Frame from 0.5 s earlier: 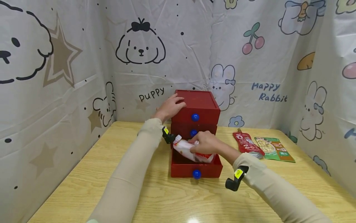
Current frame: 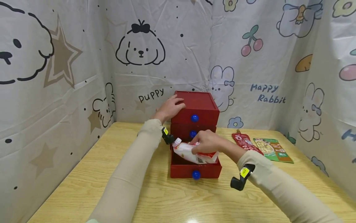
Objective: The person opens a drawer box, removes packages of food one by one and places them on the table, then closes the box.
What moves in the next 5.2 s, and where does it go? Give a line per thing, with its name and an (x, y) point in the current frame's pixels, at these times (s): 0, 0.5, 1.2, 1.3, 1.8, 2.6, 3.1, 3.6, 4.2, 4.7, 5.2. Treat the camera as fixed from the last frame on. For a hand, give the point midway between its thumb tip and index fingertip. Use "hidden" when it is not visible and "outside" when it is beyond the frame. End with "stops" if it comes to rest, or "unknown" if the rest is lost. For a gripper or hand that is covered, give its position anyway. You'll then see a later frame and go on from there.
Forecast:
white and red sugar pouch: (195, 154) (204, 152) (233, 149) (239, 150) (266, 159) (272, 181) (269, 184) (261, 181) stops
right hand: (190, 148) (199, 148) (224, 145) (230, 145) (257, 152) (261, 170) (258, 174) (250, 176) (249, 174) (230, 164) (217, 165)

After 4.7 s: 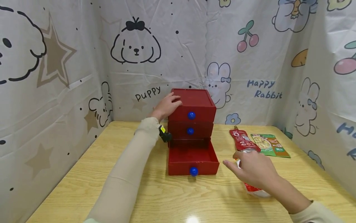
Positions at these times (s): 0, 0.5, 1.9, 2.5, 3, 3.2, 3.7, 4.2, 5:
red drawer with blue knob: (193, 162) (193, 162) (193, 162) (191, 159) (191, 154) (190, 152) (189, 149) (189, 146) (189, 144)
right hand: (227, 160) (214, 161) (189, 172) (188, 168) (188, 160) (187, 157) (187, 153) (186, 149) (187, 146)

